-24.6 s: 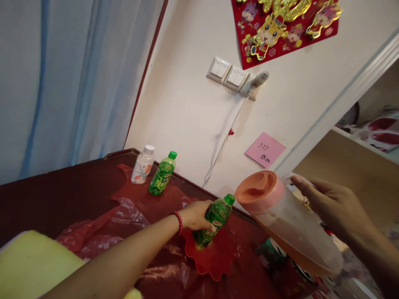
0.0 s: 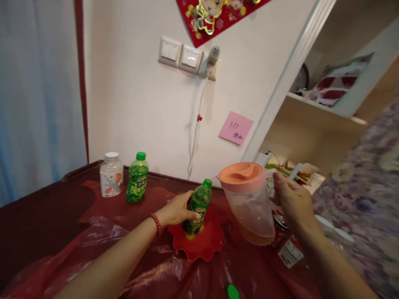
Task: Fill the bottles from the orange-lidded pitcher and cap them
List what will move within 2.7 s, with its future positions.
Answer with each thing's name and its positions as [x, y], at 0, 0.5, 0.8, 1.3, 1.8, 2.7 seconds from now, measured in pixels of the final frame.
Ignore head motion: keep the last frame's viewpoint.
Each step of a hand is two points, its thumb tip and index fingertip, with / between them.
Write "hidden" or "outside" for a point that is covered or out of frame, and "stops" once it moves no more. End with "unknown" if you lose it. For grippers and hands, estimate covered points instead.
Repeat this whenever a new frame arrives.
left hand: [199, 217]/[201, 199] [204, 212]/[204, 194] [204, 214]/[205, 195] [205, 213]/[205, 194] stops

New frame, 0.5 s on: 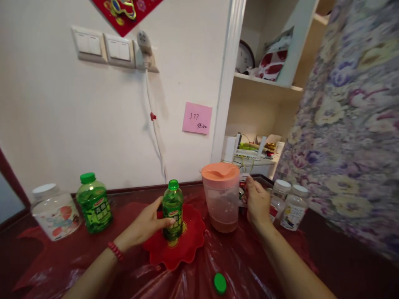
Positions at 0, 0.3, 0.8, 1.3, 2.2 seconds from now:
right hand: [248, 177]/[248, 193] [247, 184]/[246, 198] [252, 185]/[245, 195] [255, 192]/[248, 199] [224, 291]/[219, 287]

